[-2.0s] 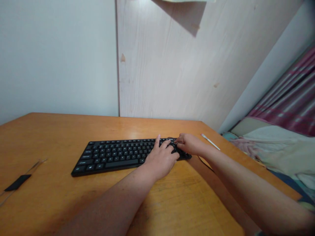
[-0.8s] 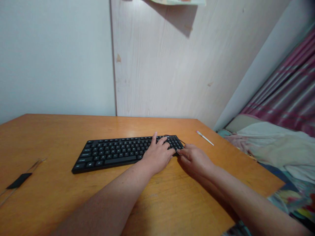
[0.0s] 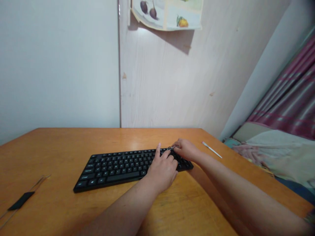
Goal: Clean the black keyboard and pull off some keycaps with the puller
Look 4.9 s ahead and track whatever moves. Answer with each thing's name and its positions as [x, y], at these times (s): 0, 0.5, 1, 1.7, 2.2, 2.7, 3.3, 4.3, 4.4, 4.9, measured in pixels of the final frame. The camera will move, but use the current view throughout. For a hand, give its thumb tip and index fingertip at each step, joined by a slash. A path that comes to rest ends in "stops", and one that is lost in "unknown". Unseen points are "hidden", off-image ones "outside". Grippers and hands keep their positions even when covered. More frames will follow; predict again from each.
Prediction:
small white cleaning wipe: [173, 147] [173, 150] [176, 156] [180, 165] [184, 169] [172, 148] [173, 152] [180, 167] [177, 163] [168, 146]
left hand: [178, 172]/[175, 166] [179, 172]/[175, 168] [179, 172]/[176, 167] [179, 172]/[175, 167] [178, 172]/[175, 168] [178, 172]/[174, 168] [179, 173]/[176, 165] [178, 176]/[173, 162] [177, 176]/[171, 156] [173, 178]/[162, 152]
right hand: [176, 148]/[172, 148] [176, 153]/[172, 153] [180, 160]/[175, 161] [184, 170]/[183, 173] [188, 175]/[187, 179] [174, 149]/[171, 149] [175, 156]/[176, 158] [184, 173]/[183, 176] unknown

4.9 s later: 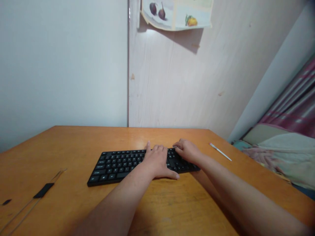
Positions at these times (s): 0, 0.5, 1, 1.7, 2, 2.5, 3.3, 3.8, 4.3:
small white cleaning wipe: [175, 146] [175, 149] [179, 158] [184, 168] [186, 171] [173, 147] [173, 154] [176, 161] [178, 167]
right hand: [176, 148]/[174, 148] [179, 154]/[176, 155] [184, 163]/[180, 163] [187, 175]/[188, 180] [189, 174]/[187, 178] [175, 149]/[172, 149] [177, 157]/[174, 159] [181, 164]/[176, 164] [181, 173]/[183, 177]

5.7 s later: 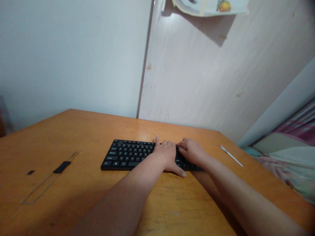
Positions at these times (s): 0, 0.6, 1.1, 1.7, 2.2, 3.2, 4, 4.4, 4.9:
small white cleaning wipe: [178, 146] [180, 155] [183, 162] [185, 167] [178, 146] [177, 157] [179, 165] [180, 168] [189, 161]
left hand: [188, 178]/[177, 148] [186, 175]/[176, 151] [185, 174]/[176, 150] [184, 174]/[177, 148] [179, 177]/[171, 148] [179, 175]/[170, 150] [180, 177]/[170, 150] [177, 174]/[169, 148] [180, 176]/[170, 146]
right hand: [180, 149]/[178, 150] [186, 160]/[183, 162] [186, 170]/[188, 174] [189, 174]/[190, 180] [180, 148]/[177, 149] [182, 161]/[178, 162] [181, 172]/[185, 177] [183, 173]/[186, 180] [193, 165]/[189, 168]

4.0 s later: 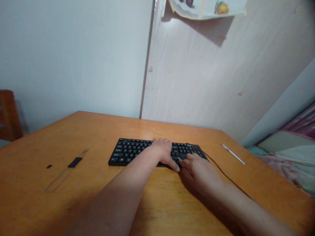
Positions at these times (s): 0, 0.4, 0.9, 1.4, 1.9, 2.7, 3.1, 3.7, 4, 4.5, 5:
small white cleaning wipe: [180, 162] [181, 164] [189, 158] [195, 150] [192, 150] [180, 142] [178, 146] [180, 153] [181, 155] [182, 148] [175, 146]
left hand: [180, 173]/[172, 148] [178, 170]/[171, 146] [181, 172]/[172, 144] [186, 168]/[175, 140] [159, 162]/[150, 135] [148, 173]/[143, 140] [151, 174]/[143, 141] [151, 174]/[143, 142] [149, 174]/[142, 142] stops
right hand: [182, 168]/[185, 173] [184, 169]/[187, 176] [193, 161]/[190, 164] [197, 151]/[191, 154] [192, 152]/[187, 155] [181, 143]/[178, 144] [181, 148]/[178, 149] [185, 155]/[183, 159] [187, 157]/[186, 161] [185, 151]/[183, 154] [178, 148]/[175, 148]

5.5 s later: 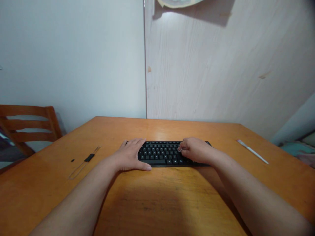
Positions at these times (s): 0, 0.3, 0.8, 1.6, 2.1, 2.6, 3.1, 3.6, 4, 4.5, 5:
small white cleaning wipe: [179, 149] [181, 153] [181, 153] [182, 158] [185, 155] [190, 156] [187, 156] [170, 155] [176, 162] [184, 161] [192, 159]
right hand: [185, 152]/[183, 155] [186, 155]/[185, 159] [187, 157]/[186, 161] [189, 160]/[190, 164] [191, 157]/[191, 161] [191, 158]/[191, 162] [192, 158]/[193, 162] [176, 158]/[171, 159] [182, 165]/[178, 168] [190, 164]/[190, 168] [196, 162]/[195, 165]

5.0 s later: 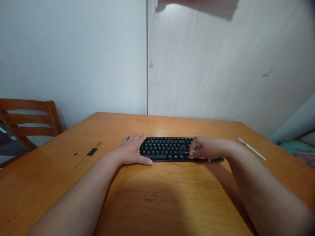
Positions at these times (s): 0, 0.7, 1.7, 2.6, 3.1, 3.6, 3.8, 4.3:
small white cleaning wipe: [192, 155] [177, 141] [175, 144] [176, 145] [169, 136] [170, 145] [171, 147] [173, 154]
right hand: [196, 158]/[196, 160] [181, 144]/[176, 143] [178, 146]/[174, 146] [178, 145]/[176, 147] [170, 138]/[169, 138] [173, 147]/[172, 148] [174, 150]/[173, 151] [176, 158]/[175, 160]

